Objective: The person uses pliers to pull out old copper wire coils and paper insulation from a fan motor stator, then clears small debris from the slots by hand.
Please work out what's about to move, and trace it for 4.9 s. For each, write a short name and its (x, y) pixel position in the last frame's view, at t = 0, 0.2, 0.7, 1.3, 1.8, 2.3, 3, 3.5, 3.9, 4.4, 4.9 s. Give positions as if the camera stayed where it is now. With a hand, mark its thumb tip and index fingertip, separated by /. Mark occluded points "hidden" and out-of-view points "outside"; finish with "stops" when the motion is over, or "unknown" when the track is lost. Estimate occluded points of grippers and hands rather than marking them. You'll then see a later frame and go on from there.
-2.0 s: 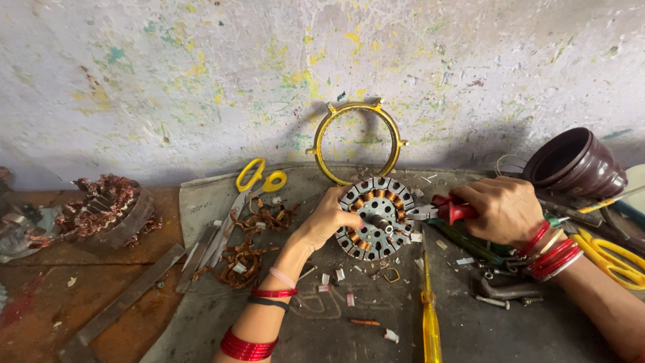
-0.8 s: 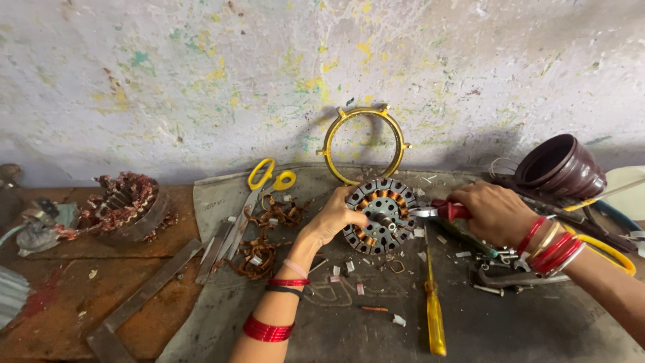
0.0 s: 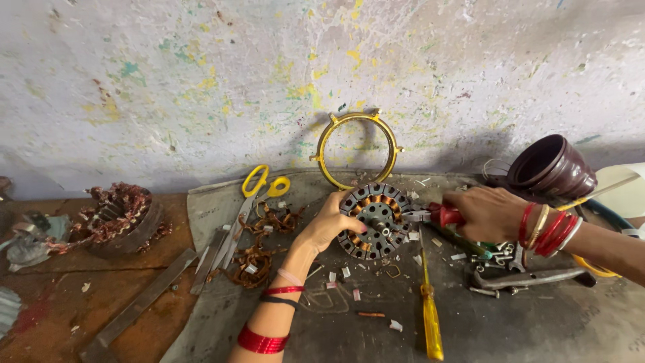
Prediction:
left hand: (364, 228)/(371, 198) (374, 205)/(373, 196) (379, 197)/(375, 203) (386, 217)/(381, 194) (379, 211)/(375, 200) (360, 221)/(357, 187) (360, 219)/(360, 186) (364, 221)/(373, 191) (368, 225)/(372, 193) (361, 225)/(370, 207) (361, 225)/(371, 193)
right hand: (464, 225)/(456, 212) (469, 231)/(451, 216) (462, 222)/(442, 205) (453, 226)/(447, 211) (462, 218)/(454, 213) (464, 222)/(458, 204) (468, 218)/(459, 205) (468, 206)/(463, 202) (466, 213)/(455, 205) (464, 220)/(452, 210) (455, 222)/(447, 208)

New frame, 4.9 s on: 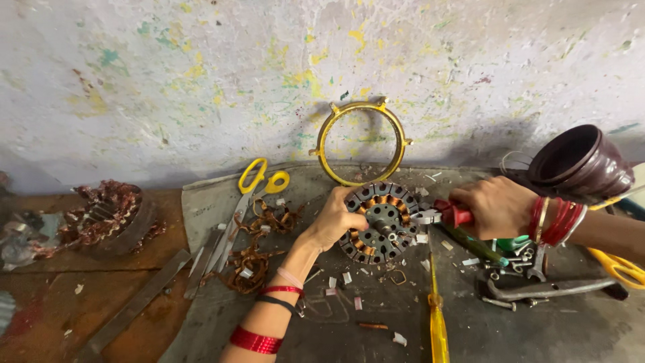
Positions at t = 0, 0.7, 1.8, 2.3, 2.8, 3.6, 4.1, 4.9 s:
left hand: (361, 226)/(373, 190) (362, 222)/(371, 204) (363, 224)/(363, 213) (363, 225)/(364, 213) (362, 224)/(364, 214) (359, 224)/(362, 215) (362, 224)/(370, 206) (362, 223)/(363, 211)
right hand: (466, 224)/(457, 207) (478, 213)/(468, 200) (477, 209)/(473, 199) (480, 213)/(475, 202) (474, 211)/(475, 201) (472, 215)/(467, 208) (465, 224)/(451, 187) (466, 217)/(458, 192)

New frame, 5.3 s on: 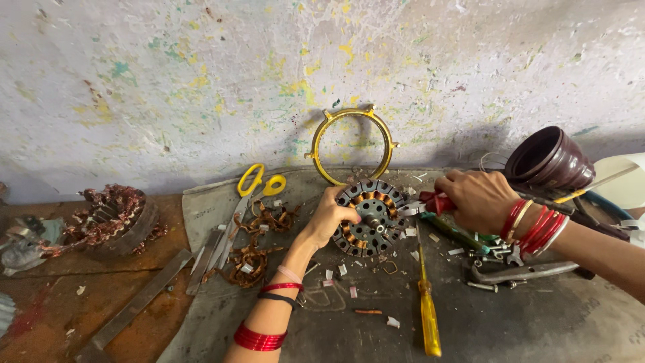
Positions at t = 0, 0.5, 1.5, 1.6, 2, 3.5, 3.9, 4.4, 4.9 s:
left hand: (356, 219)/(359, 209) (354, 221)/(357, 210) (353, 222)/(359, 210) (355, 221)/(355, 211) (356, 219)/(364, 204) (358, 225)/(361, 193) (364, 223)/(366, 198) (367, 204)/(369, 203) (368, 207)/(369, 202)
right hand: (459, 206)/(449, 192) (459, 203)/(455, 195) (449, 209)/(444, 180) (445, 206)/(442, 178) (445, 204)/(439, 180) (452, 205)/(447, 178) (445, 208)/(443, 184) (439, 207)/(439, 185) (442, 213)/(438, 184)

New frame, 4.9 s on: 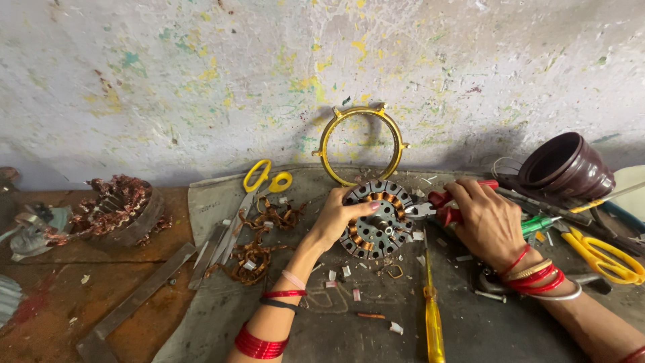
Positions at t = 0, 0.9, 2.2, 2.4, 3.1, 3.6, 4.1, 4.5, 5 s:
right hand: (452, 215)/(450, 185) (462, 219)/(456, 205) (455, 219)/(450, 190) (458, 220)/(454, 188) (455, 209)/(450, 190) (465, 211)/(457, 199) (457, 216)/(450, 202) (460, 218)/(456, 196) (465, 218)/(461, 201)

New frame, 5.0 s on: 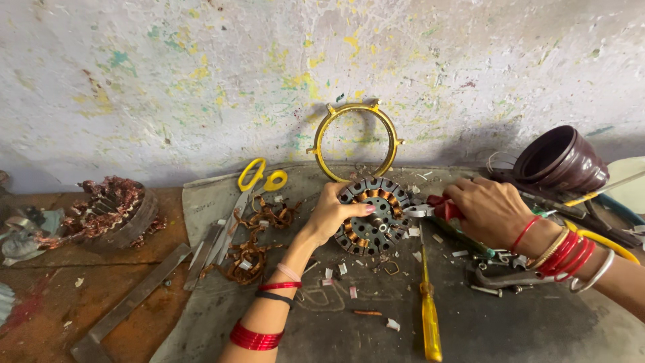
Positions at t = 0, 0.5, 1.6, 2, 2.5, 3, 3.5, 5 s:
red-handled pliers: (442, 208) (439, 205) (438, 208) (437, 209) (441, 207) (440, 206) (438, 204) (431, 201)
left hand: (370, 209)/(370, 197) (369, 209)/(368, 200) (371, 202)/(373, 190) (383, 215)/(376, 192) (378, 199)/(374, 191) (375, 197)/(372, 192) (373, 193)/(369, 193) (362, 212)/(361, 195)
right hand: (458, 213)/(455, 197) (459, 210)/(458, 196) (459, 216)/(461, 210) (452, 213)/(443, 199) (456, 214)/(447, 191) (461, 210)/(460, 191) (448, 214)/(460, 191) (455, 211)/(459, 177)

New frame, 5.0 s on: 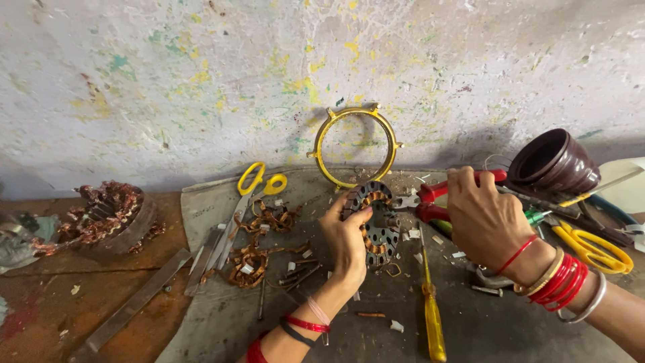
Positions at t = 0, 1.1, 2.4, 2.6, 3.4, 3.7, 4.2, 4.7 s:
round fan motor stator with copper coils: (371, 224) (371, 235) (374, 217) (376, 218) stops
red-handled pliers: (435, 201) (441, 207) (418, 218) (418, 218) (419, 210) (420, 212) stops
left hand: (367, 212)/(365, 195) (371, 186)/(363, 176) (362, 186)/(367, 199) (361, 185)/(366, 202) (365, 183)/(370, 200) (365, 183)/(371, 198) (366, 185)/(371, 194) (363, 179)/(363, 196)
right hand: (460, 210)/(463, 177) (456, 219)/(470, 209) (422, 234)/(440, 249) (420, 232)/(442, 249) (421, 231)/(432, 243) (420, 230)/(431, 236) (424, 231)/(433, 242) (440, 246)/(441, 243)

